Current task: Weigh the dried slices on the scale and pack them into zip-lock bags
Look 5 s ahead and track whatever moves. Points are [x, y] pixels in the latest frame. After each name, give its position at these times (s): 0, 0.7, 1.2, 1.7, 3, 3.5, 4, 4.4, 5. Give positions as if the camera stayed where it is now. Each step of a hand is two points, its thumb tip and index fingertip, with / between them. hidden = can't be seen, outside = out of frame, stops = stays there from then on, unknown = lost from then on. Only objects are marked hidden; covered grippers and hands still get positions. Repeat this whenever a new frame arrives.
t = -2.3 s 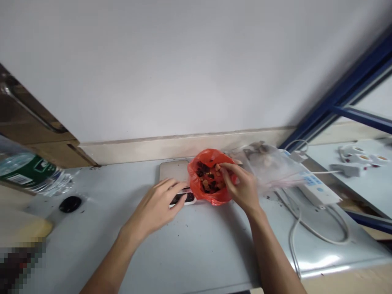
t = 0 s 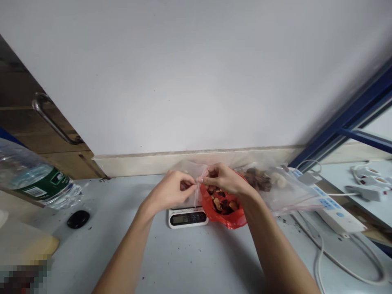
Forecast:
clear zip-lock bag for dark dried slices: [190, 180] [199, 176] [215, 170] [230, 160] [144, 204] stops
clear zip-lock bag for dark dried slices: [277, 186] [277, 186] [277, 186] [277, 186] [277, 186] [277, 186] [277, 186] [276, 185] [258, 191]
left hand: [196, 187]/[195, 197] [184, 163]/[184, 165] [204, 161]/[196, 156] [230, 147]/[227, 148] [56, 256]/[64, 235] unknown
right hand: [191, 183]/[207, 185] [207, 167]/[218, 166] [242, 175]/[232, 154] [242, 182]/[232, 167] [152, 225]/[147, 217] [183, 227]/[173, 219] [241, 202]/[231, 195] [286, 181]/[292, 172] [280, 185]/[298, 168]

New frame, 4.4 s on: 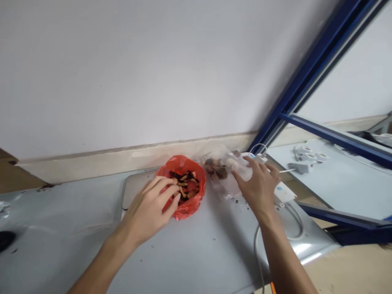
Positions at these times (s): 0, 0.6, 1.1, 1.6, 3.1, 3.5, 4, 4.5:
clear zip-lock bag for dark dried slices: [228, 171] [196, 181] [126, 195] [113, 199] [172, 170] [178, 159] [126, 168] [88, 211]
left hand: [175, 192]/[180, 195] [176, 176]/[177, 168] [98, 186]/[94, 176] [117, 209]/[122, 216] [150, 157]/[148, 152] [177, 146]/[173, 145] [91, 173]/[94, 171] [72, 218]/[82, 200]
right hand: [234, 167]/[239, 158] [206, 172]/[216, 154] [120, 203]/[147, 207] [94, 214]/[121, 211] [179, 193]/[181, 186] [191, 177]/[198, 164] [134, 168]/[138, 169] [86, 235]/[88, 235]

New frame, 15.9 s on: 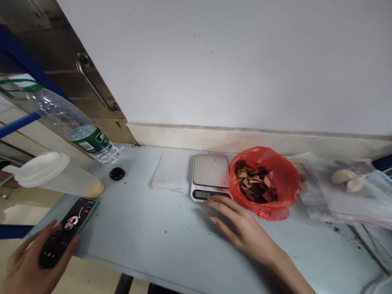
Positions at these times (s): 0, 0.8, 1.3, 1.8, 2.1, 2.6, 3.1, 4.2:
clear zip-lock bag with pale round slices: [354, 189] [354, 189] [354, 189] [359, 186] [355, 171] [245, 146] [230, 157] [238, 146]
right hand: [213, 217]/[201, 205] [214, 217]/[202, 204] [243, 212]/[227, 205] [355, 185]/[344, 177] [363, 171]/[349, 172] [282, 152]/[275, 163] [232, 160]/[244, 166] [253, 149]/[255, 149]

